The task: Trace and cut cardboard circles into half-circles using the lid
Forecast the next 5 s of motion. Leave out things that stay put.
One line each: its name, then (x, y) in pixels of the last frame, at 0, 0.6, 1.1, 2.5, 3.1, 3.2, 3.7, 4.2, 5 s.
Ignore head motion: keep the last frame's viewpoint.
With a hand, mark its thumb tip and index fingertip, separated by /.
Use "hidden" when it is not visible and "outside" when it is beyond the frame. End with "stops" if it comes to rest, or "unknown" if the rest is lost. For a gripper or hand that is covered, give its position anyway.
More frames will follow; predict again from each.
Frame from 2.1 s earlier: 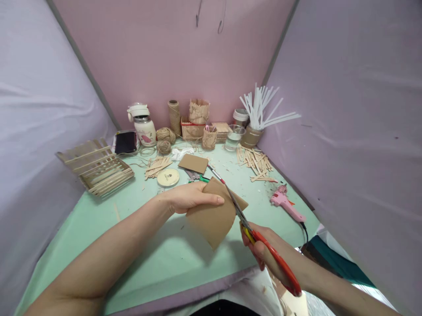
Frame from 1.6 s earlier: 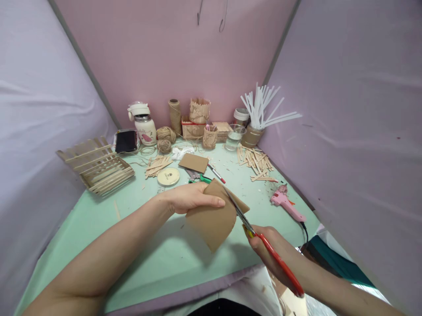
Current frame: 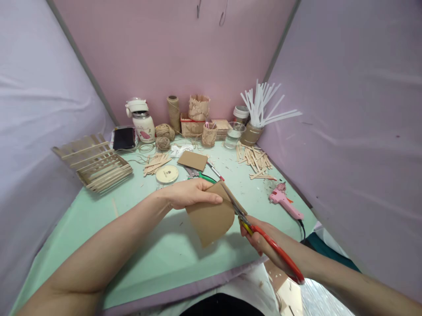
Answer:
red and yellow handled scissors: (253, 229) (254, 234) (257, 218) (250, 209) (253, 213) (252, 213) (254, 214) (255, 214) (251, 217)
rounded brown cardboard piece: (212, 214) (213, 217) (217, 200) (221, 184) (222, 186) (222, 186) (223, 186) (223, 186) (221, 191)
left hand: (227, 200)/(220, 206) (228, 203)/(220, 208) (223, 186)/(220, 193) (227, 182)/(226, 176) (229, 186)/(228, 179) stops
right hand: (250, 233)/(253, 242) (248, 239)/(256, 245) (242, 217)/(259, 230) (253, 209)/(237, 216) (257, 215)/(241, 223) (257, 214)/(241, 224) (257, 214)/(248, 229) (254, 212)/(254, 231) (251, 215)/(246, 228)

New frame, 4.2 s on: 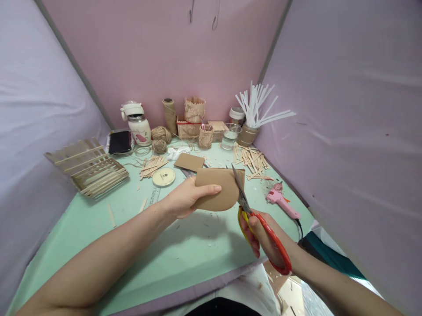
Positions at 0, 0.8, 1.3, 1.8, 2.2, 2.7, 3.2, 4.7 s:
red and yellow handled scissors: (251, 216) (247, 218) (247, 218) (252, 221) (239, 213) (220, 206) (221, 205) (232, 210)
rounded brown cardboard piece: (218, 189) (216, 193) (217, 196) (214, 198) (204, 192) (187, 184) (189, 184) (190, 188)
left hand: (224, 188)/(223, 181) (222, 188)/(222, 184) (224, 192)/(225, 187) (222, 194)/(224, 189) (212, 187)/(214, 182) (193, 179)/(200, 175) (195, 180)/(204, 176) (196, 180)/(199, 181)
right hand: (249, 214)/(250, 233) (246, 217)/(242, 230) (251, 218)/(245, 232) (242, 223)/(256, 234) (229, 216)/(242, 228) (221, 202)/(217, 222) (219, 208)/(216, 217) (218, 211)/(236, 219)

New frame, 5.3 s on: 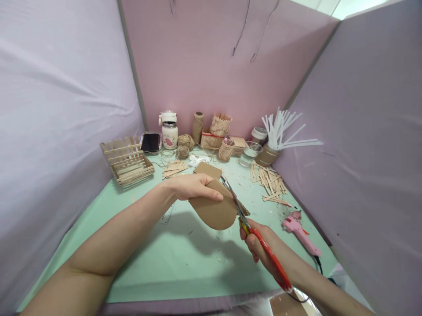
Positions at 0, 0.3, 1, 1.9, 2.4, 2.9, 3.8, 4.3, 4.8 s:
red and yellow handled scissors: (250, 229) (251, 230) (260, 217) (255, 217) (255, 218) (259, 221) (255, 226) (256, 228) (259, 234)
rounded brown cardboard piece: (215, 205) (215, 207) (232, 182) (231, 188) (231, 188) (231, 191) (229, 197) (229, 199) (226, 202)
left hand: (226, 199)/(226, 202) (226, 201)/(225, 203) (222, 172)/(223, 174) (236, 184)/(236, 181) (237, 184)/(237, 181) (237, 186)/(236, 184) (240, 193)/(239, 190) (241, 195)/(239, 191) (239, 200)/(238, 194)
right hand: (243, 231)/(249, 243) (242, 232)/(255, 246) (250, 212)/(256, 232) (257, 215)/(239, 224) (254, 213)/(248, 235) (252, 216)/(262, 238) (259, 228)/(246, 236) (248, 226)/(257, 243) (249, 236)/(266, 246)

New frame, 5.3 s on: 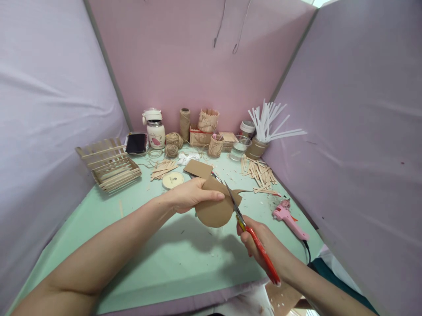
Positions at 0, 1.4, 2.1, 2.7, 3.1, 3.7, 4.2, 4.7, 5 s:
red and yellow handled scissors: (246, 228) (241, 214) (242, 214) (243, 215) (245, 218) (249, 223) (251, 223) (248, 229) (247, 226)
rounded brown cardboard piece: (214, 203) (217, 183) (217, 181) (220, 189) (220, 190) (220, 193) (219, 195) (220, 204) (219, 203)
left hand: (226, 195)/(228, 194) (225, 180)/(224, 177) (225, 181)/(222, 178) (228, 187)/(227, 182) (229, 188)/(228, 183) (230, 192)/(227, 189) (230, 192)/(228, 190) (232, 198)/(227, 199) (232, 197)/(227, 198)
right hand: (237, 231)/(245, 240) (233, 211)/(237, 227) (246, 212)/(231, 224) (243, 218)/(236, 226) (244, 219)/(238, 231) (240, 219)/(251, 238) (240, 226)/(256, 235) (243, 227)/(243, 238) (243, 223)/(243, 237)

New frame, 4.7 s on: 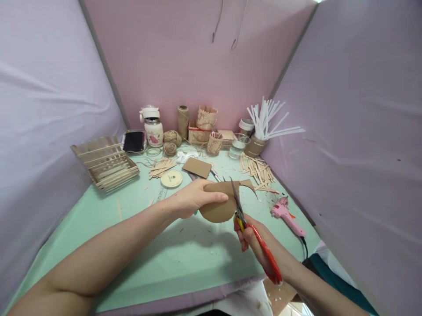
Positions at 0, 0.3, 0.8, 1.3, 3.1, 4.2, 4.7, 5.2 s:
red and yellow handled scissors: (246, 226) (245, 224) (249, 225) (250, 225) (236, 207) (236, 208) (236, 209) (238, 215)
rounded brown cardboard piece: (218, 202) (217, 201) (218, 203) (218, 201) (210, 184) (207, 191) (206, 191) (206, 194)
left hand: (230, 196)/(226, 197) (231, 195)/(225, 196) (231, 198)/(227, 198) (231, 193)/(228, 196) (219, 177)/(212, 182) (219, 182)/(217, 184) (218, 183)/(218, 185) (220, 188)/(221, 189)
right hand: (241, 224)/(241, 236) (241, 221)/(241, 234) (239, 224)/(254, 239) (237, 225)/(254, 235) (235, 205)/(226, 216) (243, 208)/(229, 220) (242, 211)/(235, 227) (233, 215)/(238, 228)

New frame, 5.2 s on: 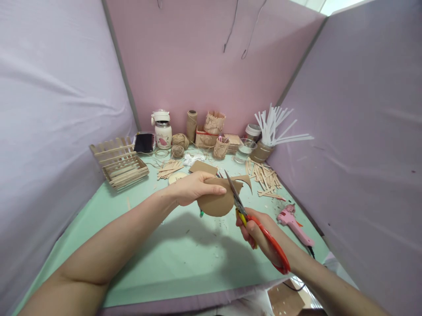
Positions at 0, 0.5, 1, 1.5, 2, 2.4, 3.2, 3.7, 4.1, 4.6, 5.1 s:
red and yellow handled scissors: (247, 219) (248, 221) (252, 222) (250, 225) (249, 227) (252, 229) (251, 225) (252, 229) (251, 228) (252, 225) (248, 199)
rounded brown cardboard piece: (216, 197) (216, 200) (219, 199) (218, 206) (219, 205) (218, 208) (221, 205) (220, 207) (220, 208) (218, 206) (214, 195)
left hand: (230, 191)/(230, 192) (230, 195)/(229, 195) (232, 190)/(232, 193) (232, 199)/(225, 202) (232, 198)/(233, 200) (232, 202)/(228, 205) (234, 200)/(233, 199) (233, 202)/(233, 202) (232, 202)/(231, 203) (231, 201)/(230, 202) (227, 188)/(226, 188)
right hand: (242, 218)/(245, 232) (239, 225)/(254, 241) (241, 226)/(257, 236) (251, 230)/(244, 237) (245, 236)/(245, 235) (239, 230)/(252, 241) (251, 229)/(247, 236) (245, 231)/(252, 241) (242, 229)/(253, 241) (239, 224)/(255, 236) (240, 199)/(248, 213)

